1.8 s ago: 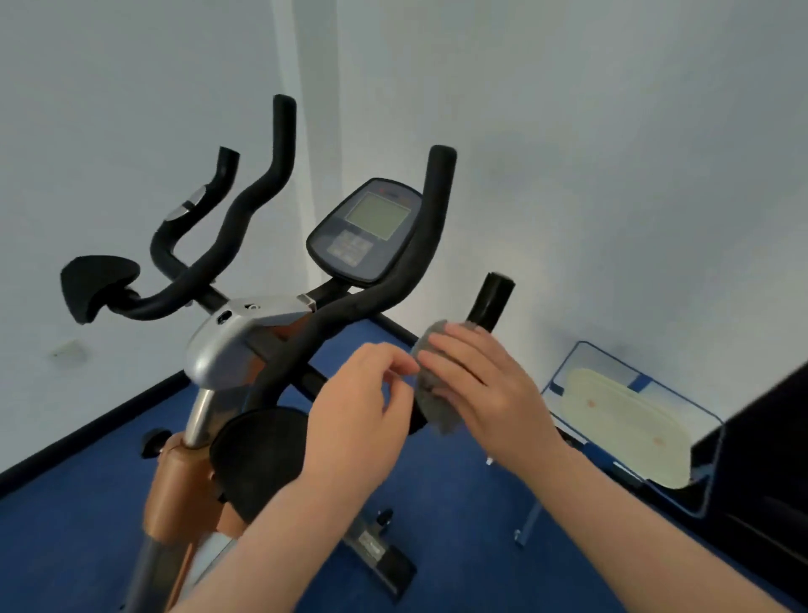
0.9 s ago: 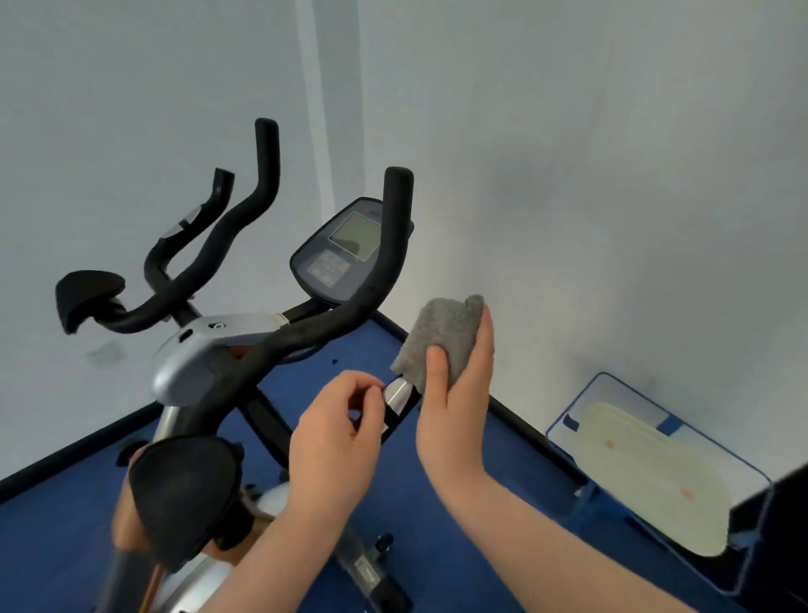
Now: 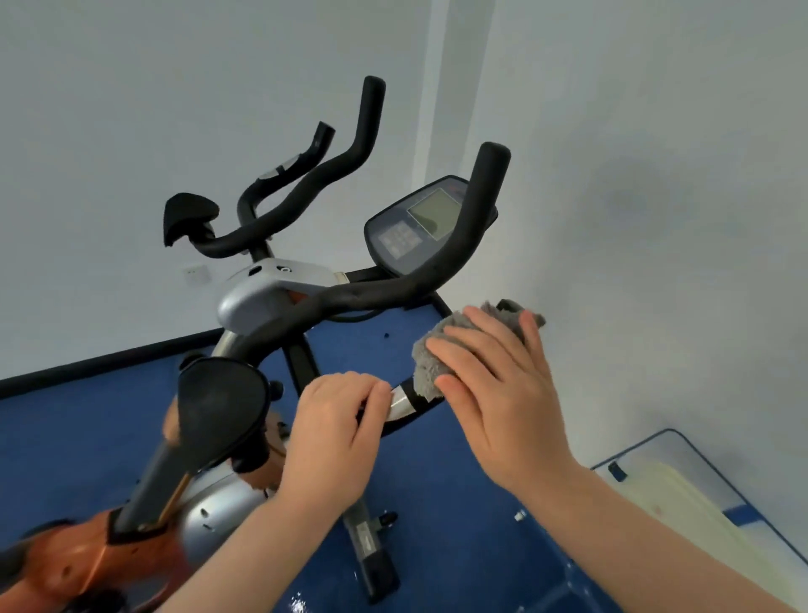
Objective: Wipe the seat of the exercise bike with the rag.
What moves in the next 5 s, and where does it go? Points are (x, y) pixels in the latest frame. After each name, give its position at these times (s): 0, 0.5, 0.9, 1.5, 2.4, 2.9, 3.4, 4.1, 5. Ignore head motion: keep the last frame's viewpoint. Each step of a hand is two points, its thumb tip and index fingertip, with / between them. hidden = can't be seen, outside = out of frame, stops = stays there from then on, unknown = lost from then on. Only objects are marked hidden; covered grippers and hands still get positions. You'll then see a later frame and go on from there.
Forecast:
gray rag: (461, 344) (301, 390) (294, 363) (289, 310) (273, 311) (291, 297) (358, 295) (328, 285) (364, 278)
left hand: (381, 380)/(379, 415) (236, 367)/(253, 352) (223, 365)/(225, 354) (224, 361)/(212, 363) (227, 366)/(213, 368) (253, 329)/(262, 313) (257, 328)/(269, 319) (248, 346)/(253, 319) (328, 303)/(341, 282)
right hand: (448, 360)/(435, 335) (295, 412)/(283, 384) (281, 377)/(273, 347) (292, 315)/(280, 284) (267, 319)/(262, 287) (296, 314)/(290, 283) (364, 284)/(356, 258) (337, 303)/(317, 276) (363, 287)/(355, 260)

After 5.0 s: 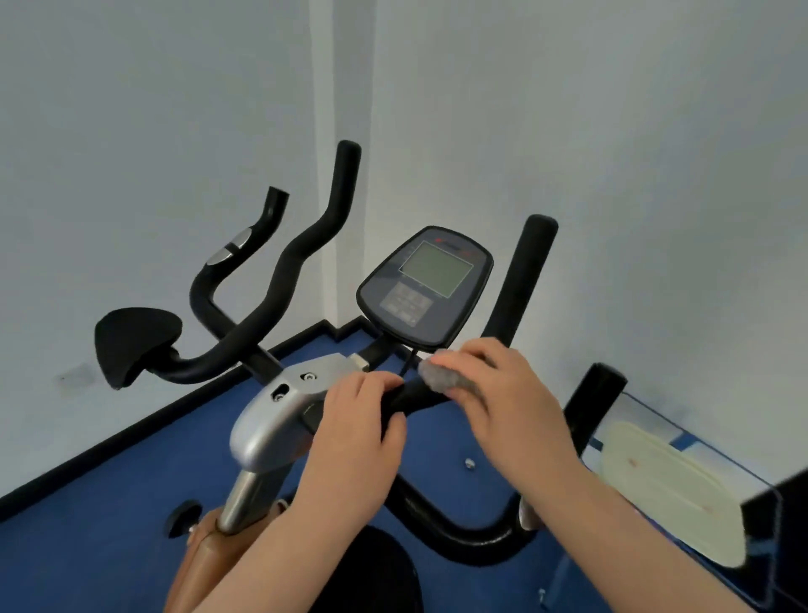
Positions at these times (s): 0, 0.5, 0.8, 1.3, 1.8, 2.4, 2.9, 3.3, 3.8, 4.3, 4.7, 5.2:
gray rag: (443, 374) (522, 271) (504, 310) (516, 338) (465, 394) (489, 351) (508, 315) (545, 277) (522, 328) (532, 295) (511, 341) (565, 286)
left hand: (399, 410)/(409, 382) (432, 367)/(441, 362) (451, 360)/(458, 362) (441, 360)/(452, 363) (433, 360)/(450, 367) (420, 358)/(443, 366) (425, 363)/(451, 369) (473, 312)/(504, 315) (440, 343)/(469, 330) (438, 357)/(471, 346) (441, 358)/(478, 347) (443, 356)/(472, 341)
right hand: (445, 384)/(425, 357) (510, 276)/(514, 243) (492, 306)/(487, 289) (516, 331)/(519, 298) (450, 377)/(463, 353) (480, 348)/(473, 321) (502, 323)/(491, 294) (536, 290)/(521, 264) (516, 341)/(503, 310) (530, 299)/(520, 276) (513, 354)/(490, 334) (551, 283)/(573, 256)

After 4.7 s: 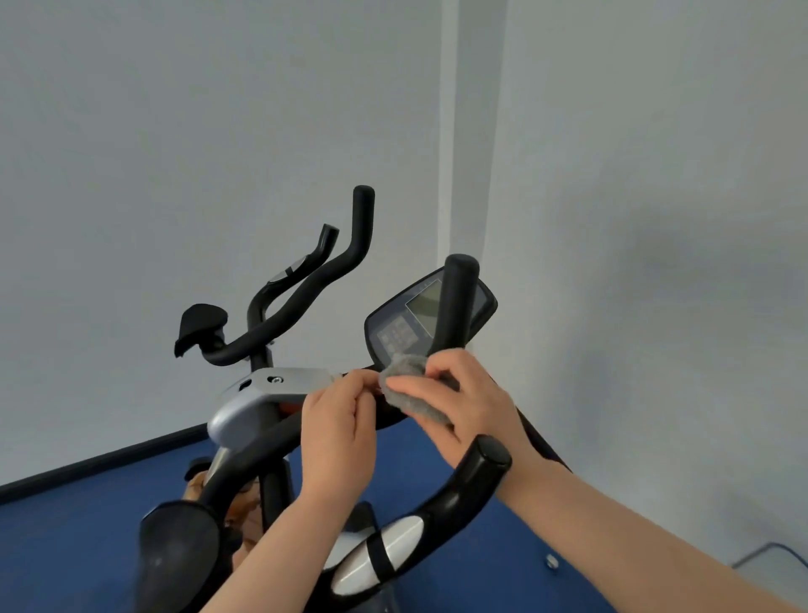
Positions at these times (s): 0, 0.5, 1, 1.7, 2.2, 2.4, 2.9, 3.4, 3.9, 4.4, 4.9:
gray rag: (414, 387) (476, 336) (455, 282) (477, 337) (496, 330) (463, 334) (456, 294) (403, 355) (405, 310) (335, 402) (385, 370)
left hand: (358, 389)/(393, 387) (357, 386)/(385, 378) (358, 390)/(387, 385) (358, 388)/(387, 385) (357, 386)/(387, 384) (358, 388)/(387, 386) (359, 383)/(389, 383) (367, 385)/(396, 380) (314, 427)/(341, 374) (298, 489)/(318, 414) (260, 513)/(275, 471)
right hand: (406, 400)/(394, 374) (470, 331)/(479, 302) (438, 278)/(438, 255) (463, 336)/(480, 310) (485, 319)/(504, 290) (451, 346)/(471, 303) (457, 305)/(450, 267) (394, 352)/(395, 332) (404, 320)/(403, 304) (325, 401)/(331, 380) (373, 373)/(383, 346)

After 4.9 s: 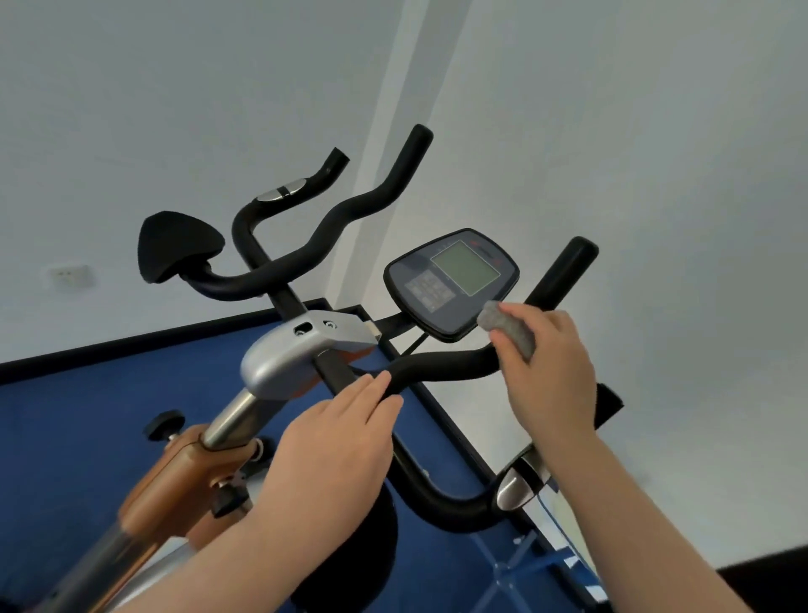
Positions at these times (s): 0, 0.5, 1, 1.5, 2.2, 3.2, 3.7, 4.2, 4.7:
gray rag: (506, 327) (388, 380) (432, 354) (410, 467) (433, 494) (565, 422) (615, 411) (601, 402) (523, 473)
left hand: (371, 461)/(386, 420) (357, 452)/(367, 454) (341, 449)/(353, 456) (342, 445)/(354, 454) (356, 448)/(367, 460) (508, 448)/(508, 464) (466, 477)/(495, 506) (517, 457)/(481, 496) (487, 476)/(483, 505)
right hand: (496, 329)/(500, 306) (376, 393)/(374, 357) (418, 356)/(418, 324) (413, 465)/(387, 443) (449, 521)/(423, 488) (593, 434)/(562, 411) (606, 398)/(587, 400) (599, 406)/(586, 386) (531, 484)/(516, 451)

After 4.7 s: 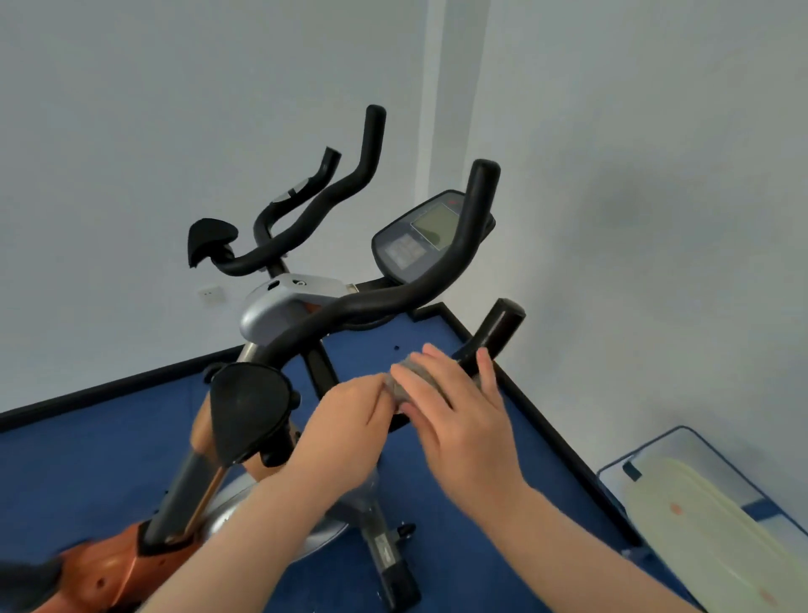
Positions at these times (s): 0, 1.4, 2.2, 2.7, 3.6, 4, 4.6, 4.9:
gray rag: (410, 380) (373, 383) (406, 431) (490, 369) (419, 348) (350, 397) (298, 374) (301, 367)
left hand: (387, 387)/(385, 412) (263, 377)/(270, 381) (271, 385)/(279, 395) (270, 383)/(286, 386) (270, 379)/(287, 370) (261, 386)/(279, 380) (262, 376)/(279, 364) (266, 368)/(276, 365)
right hand: (416, 390)/(406, 362) (379, 389)/(375, 369) (417, 410)/(424, 408) (479, 358)/(500, 348) (426, 355)/(420, 349) (357, 424)/(345, 380) (302, 381)/(297, 368) (297, 369)/(295, 351)

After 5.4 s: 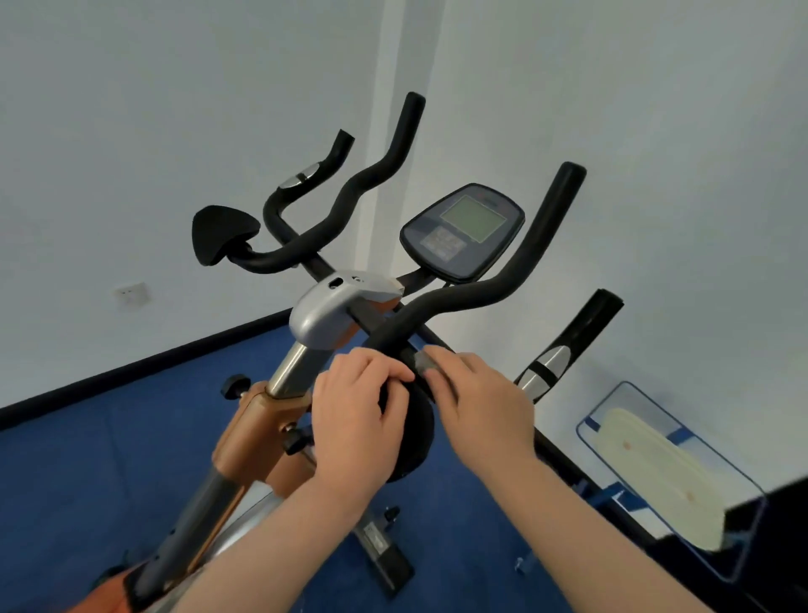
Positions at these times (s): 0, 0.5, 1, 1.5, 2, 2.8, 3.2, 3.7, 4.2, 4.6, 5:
gray rag: (424, 364) (471, 394) (449, 381) (416, 346) (457, 392) (360, 353) (389, 326) (405, 309) (387, 328) (425, 301) (426, 297)
left hand: (393, 381)/(408, 378) (392, 381)/(409, 384) (390, 378)/(407, 382) (369, 372)/(372, 359) (356, 367)/(356, 386) (328, 372)/(347, 391) (357, 357)/(360, 358) (375, 351)/(374, 333) (372, 344)/(372, 344) (371, 351)/(375, 339) (410, 340)/(401, 306)
right hand: (436, 368)/(431, 347) (480, 406)/(469, 383) (456, 391)/(452, 371) (419, 350)/(417, 329) (460, 401)/(433, 368) (364, 366)/(338, 363) (381, 336)/(364, 311) (401, 317)/(385, 296) (394, 343)/(369, 323) (425, 312)/(409, 285) (424, 308)/(407, 281)

